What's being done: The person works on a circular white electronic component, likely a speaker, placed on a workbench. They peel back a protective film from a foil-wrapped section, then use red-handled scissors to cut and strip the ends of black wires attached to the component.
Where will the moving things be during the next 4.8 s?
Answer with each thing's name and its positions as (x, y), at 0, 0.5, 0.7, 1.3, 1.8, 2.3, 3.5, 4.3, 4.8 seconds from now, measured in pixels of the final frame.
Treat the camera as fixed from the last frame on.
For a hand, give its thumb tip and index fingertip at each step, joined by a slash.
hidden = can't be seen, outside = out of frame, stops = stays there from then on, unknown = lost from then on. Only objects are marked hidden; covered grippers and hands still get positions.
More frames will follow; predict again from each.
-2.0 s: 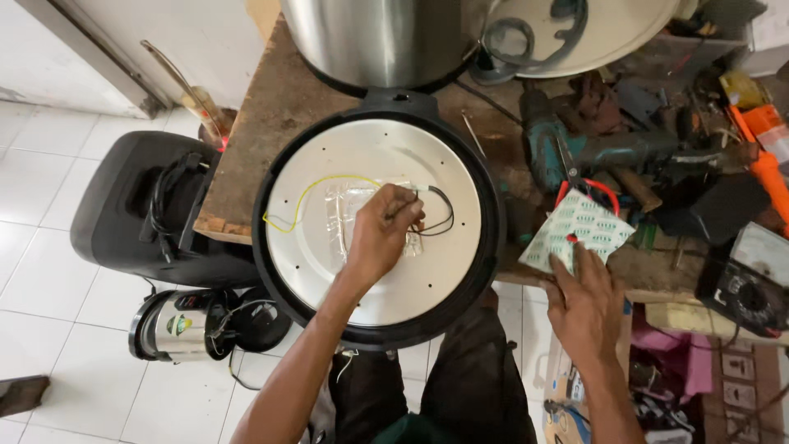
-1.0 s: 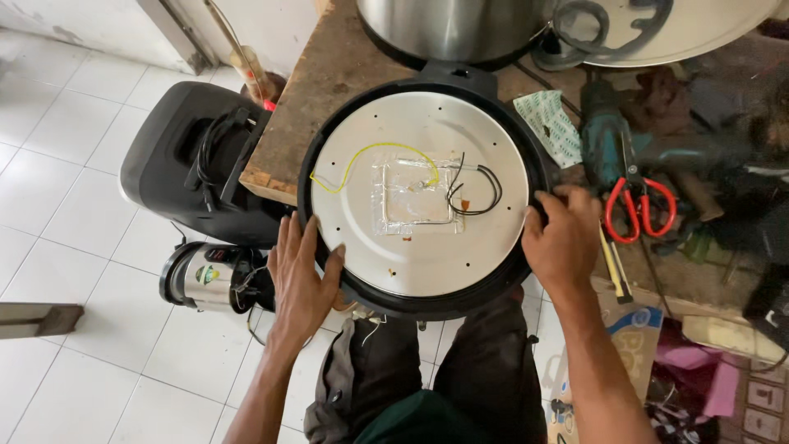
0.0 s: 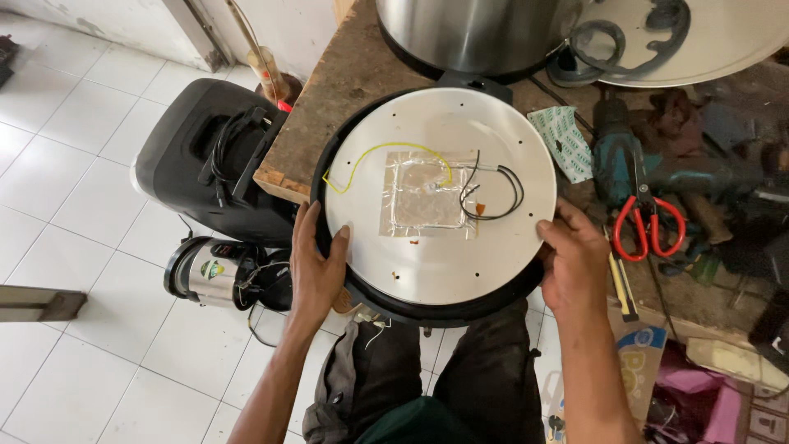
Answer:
round metal plate with foil patch and wires: (440, 196) (464, 149) (473, 181) (436, 234) (456, 129) (456, 158) (396, 184) (402, 190) (402, 190)
red-handled scissors: (644, 203) (644, 203) (644, 203) (644, 203) (644, 203) (644, 203) (644, 203) (672, 198) (538, 259)
left hand: (345, 228)/(313, 200) (331, 203)/(318, 179) (305, 183)/(318, 170) (315, 221)/(321, 193) (307, 131)/(327, 117) (348, 191)/(360, 178) (438, 199)/(427, 173) (438, 209)/(451, 215) (455, 221)/(466, 219)
right hand: (536, 225)/(549, 198) (578, 231)/(589, 200) (604, 224)/(625, 190) (564, 229)/(575, 209) (597, 161)/(592, 149) (578, 175)/(588, 166) (483, 218)/(487, 212) (655, 223)/(681, 184) (486, 283)/(494, 248)

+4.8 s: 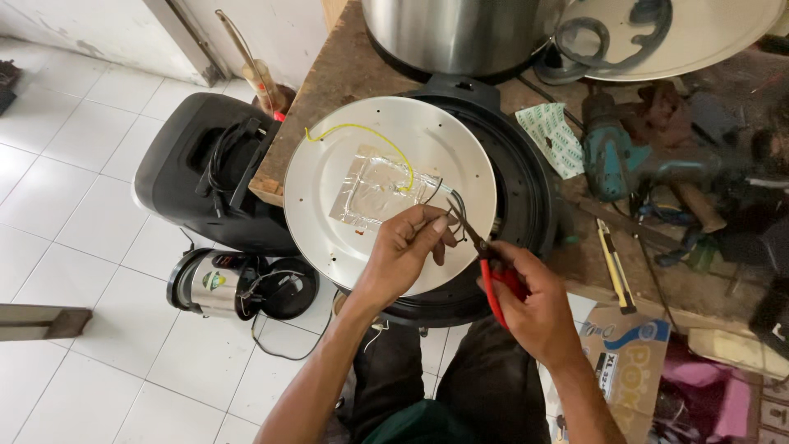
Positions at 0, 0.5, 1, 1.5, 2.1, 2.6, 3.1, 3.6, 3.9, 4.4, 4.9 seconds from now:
red-handled scissors: (486, 253) (498, 247) (508, 236) (513, 231) (510, 236) (499, 228) (526, 220) (547, 201) (559, 213) (525, 253) (497, 232)
left hand: (441, 222)/(453, 220) (458, 226)/(466, 237) (463, 220)/(471, 229) (464, 215)/(471, 224) (474, 218)/(472, 232) (466, 208)/(462, 224) (461, 199)/(462, 206) (435, 209)/(445, 202) (391, 213)/(381, 180) (457, 201)/(460, 195) (469, 215)/(472, 225)
right hand: (476, 282)/(482, 247) (457, 274)/(485, 245) (468, 264)/(483, 244) (460, 262)/(479, 240) (470, 256)/(483, 232) (462, 246)/(481, 227) (515, 191)/(519, 202) (510, 218)/(529, 203) (523, 225)/(541, 208) (490, 257)/(514, 227) (470, 250)/(490, 226)

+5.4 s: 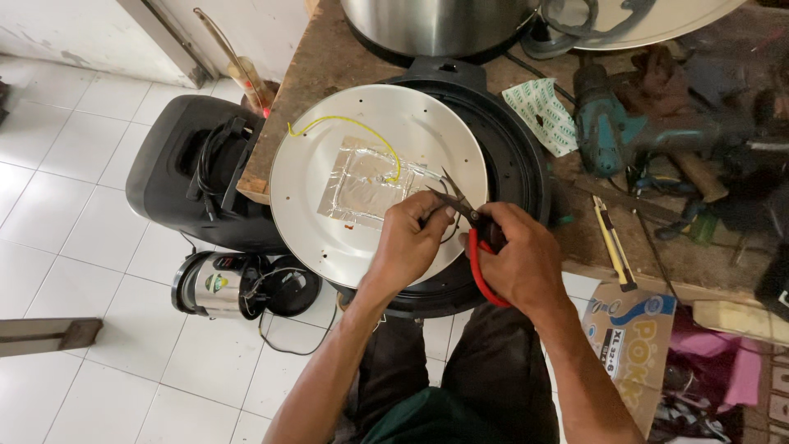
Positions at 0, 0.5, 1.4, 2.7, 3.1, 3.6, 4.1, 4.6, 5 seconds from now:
round metal plate with foil patch and wires: (378, 186) (378, 186) (378, 186) (378, 186) (384, 194) (313, 138) (312, 168) (376, 185) (361, 184)
red-handled scissors: (476, 222) (476, 219) (475, 205) (584, 186) stops
left hand: (450, 207)/(454, 215) (450, 209)/(456, 215) (457, 188)/(461, 197) (361, 195)/(347, 179) (317, 246)/(297, 244) (185, 188)/(191, 184) (201, 204)/(206, 200) (270, 204)/(264, 222) (414, 275)/(413, 237)
right hand: (462, 240)/(476, 212) (468, 238)/(478, 209) (472, 223)/(475, 199) (426, 240)/(421, 226) (489, 220)/(491, 212) (508, 222)/(508, 206) (409, 246)/(429, 251) (432, 271)/(437, 265) (450, 253)/(454, 241)

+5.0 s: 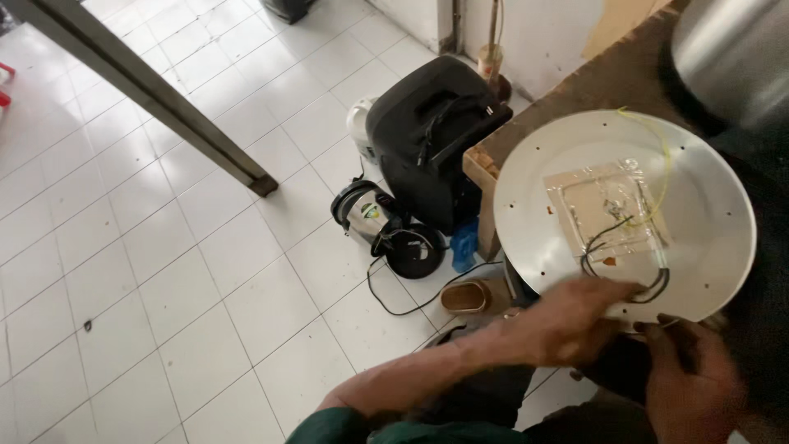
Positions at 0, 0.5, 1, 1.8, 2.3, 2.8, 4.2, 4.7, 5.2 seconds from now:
red-handled scissors: outside outside outside outside outside outside (680, 341) outside (699, 350)
left hand: (624, 322)/(644, 288) (648, 336)/(658, 330) (637, 325)/(633, 313) (661, 306)/(665, 307) (655, 303)/(655, 302) (662, 302)/(658, 306) (645, 300)/(640, 308) (656, 309)/(652, 320) (658, 308)/(662, 311)
right hand: (653, 327)/(665, 319) (670, 330)/(673, 321) (657, 319)/(661, 310) (738, 343)/(762, 332) outside outside (662, 358)/(689, 338) outside (671, 359)/(702, 344)

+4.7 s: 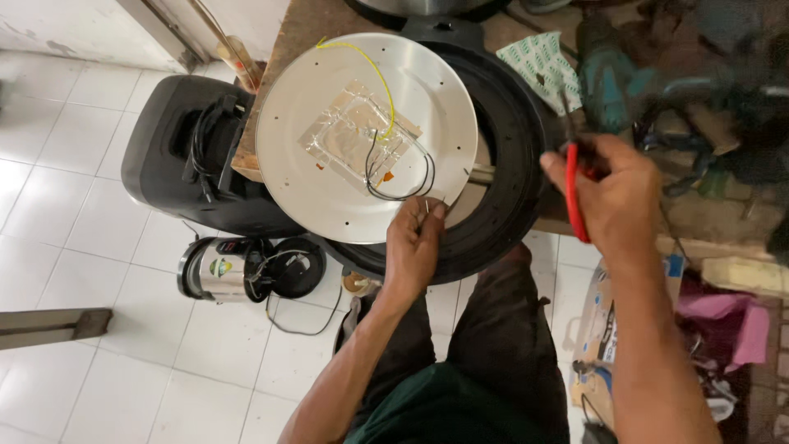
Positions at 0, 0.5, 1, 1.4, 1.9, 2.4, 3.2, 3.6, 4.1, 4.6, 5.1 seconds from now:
red-handled scissors: (572, 148) (479, 219) (474, 219) (475, 219) (505, 203) (510, 186) (493, 212) (477, 226) (502, 226) (507, 190) (454, 174)
left hand: (437, 210)/(441, 220) (440, 206)/(445, 206) (437, 206)/(441, 214) (437, 205)/(437, 216) (442, 210)/(445, 214) (441, 206)/(444, 199) (444, 204)/(448, 206) (442, 210)/(444, 211) (442, 214)/(446, 215) (434, 203)/(439, 193) (442, 209)/(448, 205)
right hand: (547, 158)/(558, 151) (464, 242)/(480, 213) (466, 241)/(474, 213) (464, 240)/(476, 211) (498, 192)/(503, 185) (489, 206)/(508, 187) (481, 239)/(493, 206) (468, 249)/(480, 223) (498, 228)/(503, 215) (485, 219)/(502, 186) (441, 198)/(443, 168)

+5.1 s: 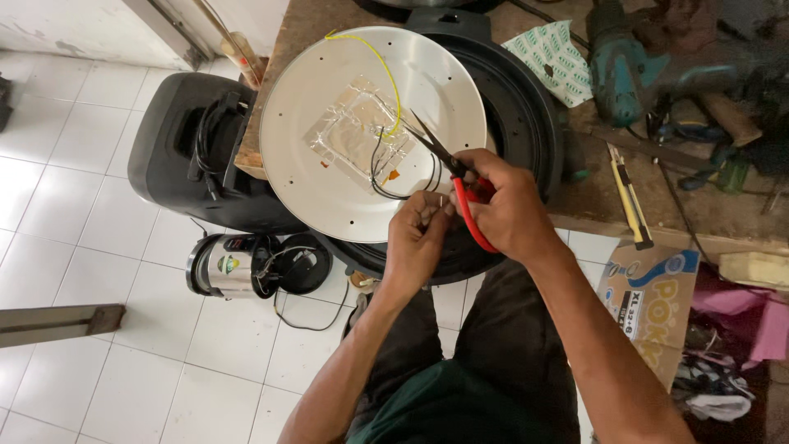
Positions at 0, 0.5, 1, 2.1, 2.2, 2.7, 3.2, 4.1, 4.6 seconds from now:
red-handled scissors: (457, 171) (479, 165) (511, 166) (477, 221) (477, 220) (477, 217) (574, 142) (483, 213) (479, 226)
right hand: (445, 196)/(447, 165) (460, 198)/(463, 165) (487, 193)/(499, 158) (478, 245)/(480, 209) (473, 244)/(477, 212) (471, 242)/(479, 210) (550, 160)/(564, 155) (478, 239)/(484, 205) (478, 252)/(486, 225)

